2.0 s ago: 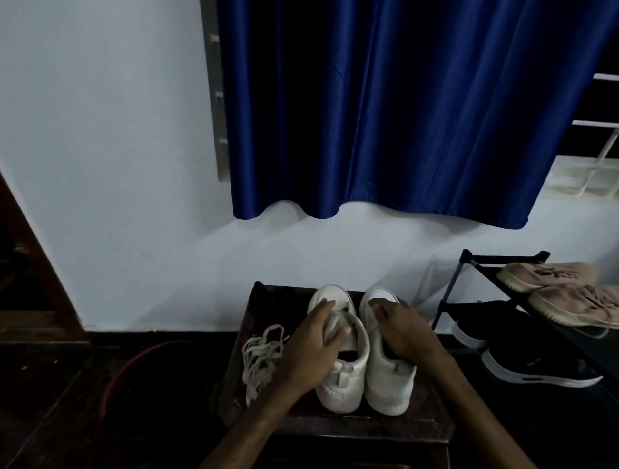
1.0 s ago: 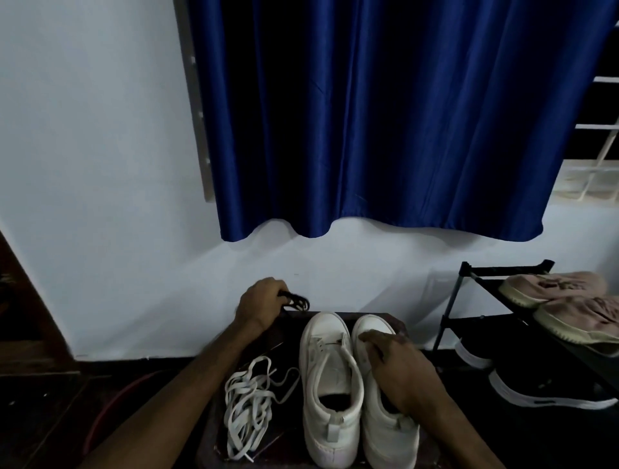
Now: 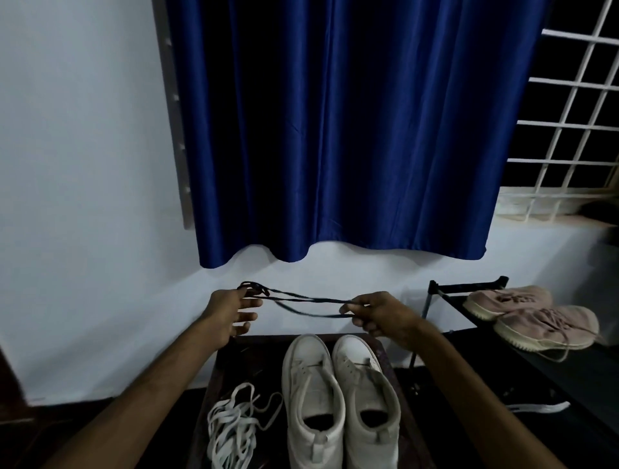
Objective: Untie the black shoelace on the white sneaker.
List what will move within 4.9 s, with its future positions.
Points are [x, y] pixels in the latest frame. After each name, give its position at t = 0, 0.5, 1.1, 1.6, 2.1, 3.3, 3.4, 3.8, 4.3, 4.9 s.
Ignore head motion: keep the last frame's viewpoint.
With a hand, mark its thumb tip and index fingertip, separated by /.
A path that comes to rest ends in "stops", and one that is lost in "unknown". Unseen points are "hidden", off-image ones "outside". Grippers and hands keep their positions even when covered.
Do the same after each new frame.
black shoelace: [295, 301] [319, 313] [344, 342] [313, 336] [313, 337] [308, 336] [308, 337] [303, 335] stops
left hand: [249, 291]/[259, 297] [255, 299]/[262, 313] [316, 333]/[314, 337] [321, 369]/[320, 365] [322, 369]/[321, 362] [301, 342]/[302, 345] [303, 345]/[302, 346] [323, 363]/[306, 366] [309, 360]/[295, 365] [293, 364]/[291, 365]
right hand: [348, 306]/[342, 315] [390, 305]/[383, 315] [360, 343]/[351, 318] [340, 348]/[336, 350] [330, 349]/[341, 354] [312, 349]/[312, 346] [315, 345]/[314, 346] [307, 349]/[306, 353] [309, 351]/[308, 354] [302, 362]/[307, 360]

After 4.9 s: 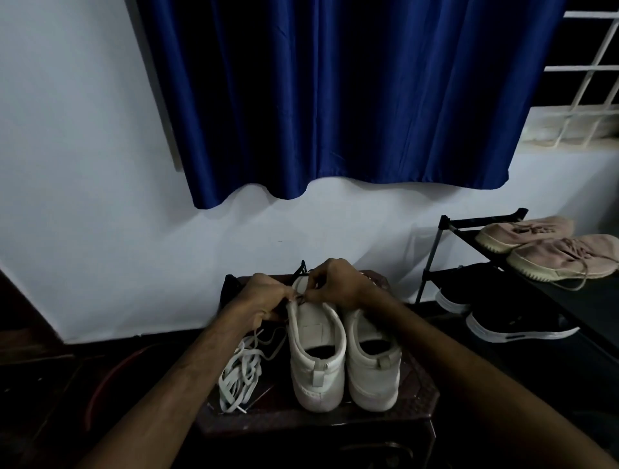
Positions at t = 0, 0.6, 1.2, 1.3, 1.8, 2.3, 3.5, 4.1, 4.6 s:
black shoelace: [303, 274] [303, 272] [301, 272] [301, 273] [304, 286] [309, 282] [299, 290] [303, 297] [295, 292]
left hand: [295, 299]/[294, 300] [291, 296]/[297, 302] [294, 284]/[295, 286] [296, 294]/[296, 297] [269, 277]/[277, 284] [301, 295]/[300, 296] [274, 256]/[271, 259] [299, 292]/[294, 292] [262, 264]/[258, 271]
right hand: [305, 297]/[310, 295] [304, 294]/[305, 293] [306, 295]/[308, 295] [307, 296]/[306, 295] [329, 303]/[314, 287] stops

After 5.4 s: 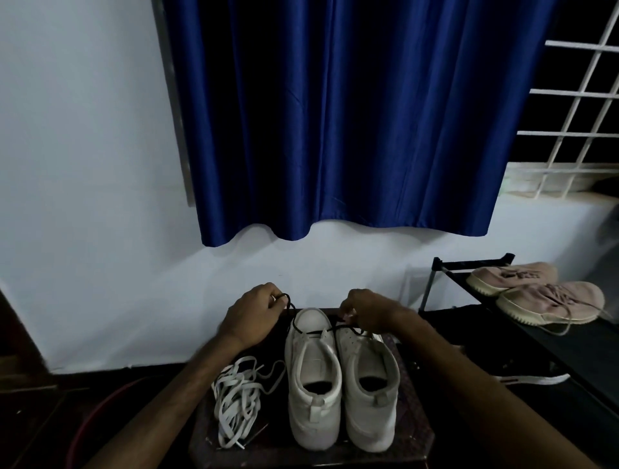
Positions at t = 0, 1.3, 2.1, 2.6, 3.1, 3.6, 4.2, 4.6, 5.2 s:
black shoelace: [309, 331] [339, 250] [331, 213] [307, 289] [329, 328] [311, 330] [331, 328] [330, 233] [328, 169]
left hand: [285, 294]/[280, 301] [260, 79]/[279, 65] [296, 51]/[288, 39] [259, 134]/[270, 133] [288, 232]/[296, 237] [299, 303]/[303, 309] [299, 291]/[306, 298] [287, 81]/[292, 76] outside
right hand: [349, 317]/[343, 315] [352, 110]/[346, 84] [299, 65]/[292, 80] [321, 165]/[314, 166] [339, 257]/[327, 261] [330, 325]/[332, 320] [335, 290]/[330, 291] [323, 78]/[317, 86] outside

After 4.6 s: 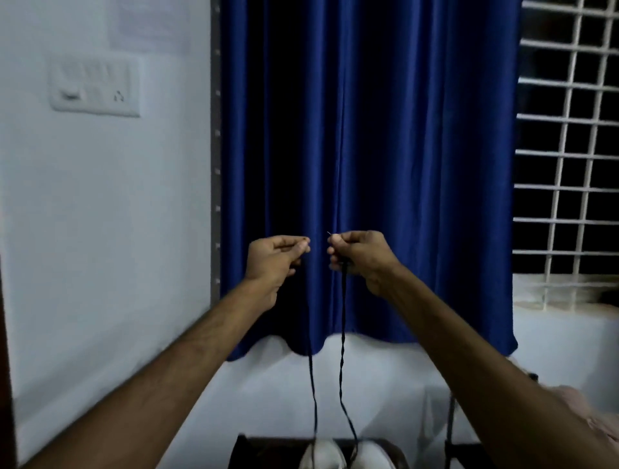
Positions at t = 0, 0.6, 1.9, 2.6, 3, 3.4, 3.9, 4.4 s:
black shoelace: [340, 363] [338, 310] [296, 421] [320, 369] [326, 323] [332, 317] [330, 354] [388, 418]
left hand: [306, 241]/[310, 239] [325, 158]/[323, 153] [298, 348]/[306, 345] [304, 224]/[307, 221] [308, 145]/[312, 140] [329, 148]/[320, 144] [309, 161]/[304, 156] [290, 388]/[286, 383]
right hand: [332, 238]/[328, 243] [338, 170]/[332, 175] [346, 458]/[358, 451] [326, 213]/[323, 217] [328, 156]/[328, 157] [337, 147]/[336, 146] [363, 159]/[360, 153] [367, 333]/[362, 331]

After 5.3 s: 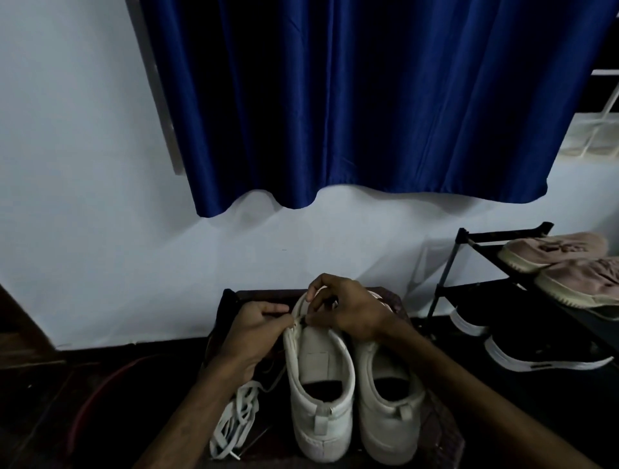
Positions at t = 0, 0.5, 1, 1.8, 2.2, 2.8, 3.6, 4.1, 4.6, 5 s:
black shoelace: [315, 306] [313, 314] [303, 322] [260, 336] [270, 331] [259, 335] [224, 347] [257, 342] [266, 337] [270, 337]
bunch of white shoelaces: [235, 419] [235, 419] [235, 419] [235, 419] [235, 419] [235, 419] [235, 419] [235, 419] [235, 419] [244, 377]
left hand: [290, 320]/[291, 310] [291, 319]/[294, 312] [292, 330]/[300, 325] [252, 318]/[262, 315] [303, 333]/[298, 331] [302, 337]/[291, 319] [245, 305]/[267, 336] [288, 354]/[300, 372] [293, 348]/[295, 356] [258, 377]/[240, 347]
right hand: [308, 320]/[311, 302] [301, 322]/[308, 301] [300, 323]/[306, 301] [310, 340]/[319, 334] [315, 335]/[321, 336] [315, 337]/[321, 337] [315, 338]/[321, 339] [295, 307]/[299, 309] [293, 312]/[295, 312] [298, 309]/[298, 313]

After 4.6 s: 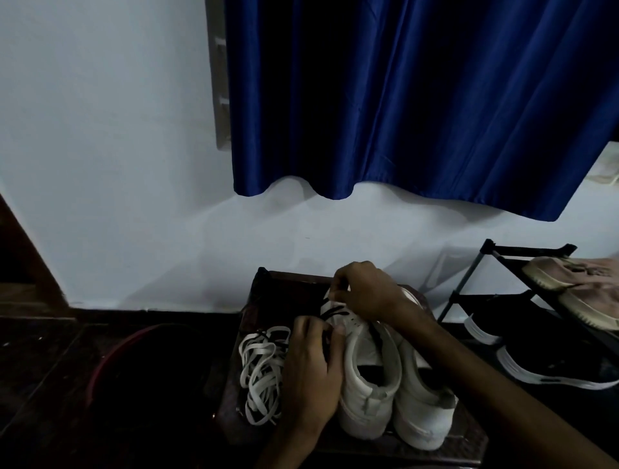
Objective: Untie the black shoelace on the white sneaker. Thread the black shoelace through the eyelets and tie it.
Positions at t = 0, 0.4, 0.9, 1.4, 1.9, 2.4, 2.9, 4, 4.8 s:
black shoelace: [332, 313] [337, 313] [301, 324] [301, 324] [301, 324] [301, 324] [335, 326] [320, 245] [358, 291]
bunch of white shoelaces: [262, 373] [286, 352] [267, 362] [172, 385] [121, 347] hidden hidden hidden hidden
left hand: [344, 328]/[336, 337] [300, 353]/[278, 323] [276, 391]/[272, 341] [155, 357]/[168, 351] [95, 323]/[143, 327] [230, 292]/[236, 286] [293, 355]/[293, 353] [288, 199]/[292, 171] [335, 248]/[347, 254]
right hand: [331, 296]/[334, 296] [337, 294]/[338, 297] [295, 320]/[299, 300] [183, 340]/[171, 332] [173, 315]/[127, 333] [215, 259]/[217, 263] [329, 290]/[328, 290] [300, 260]/[283, 268] [345, 254]/[355, 251]

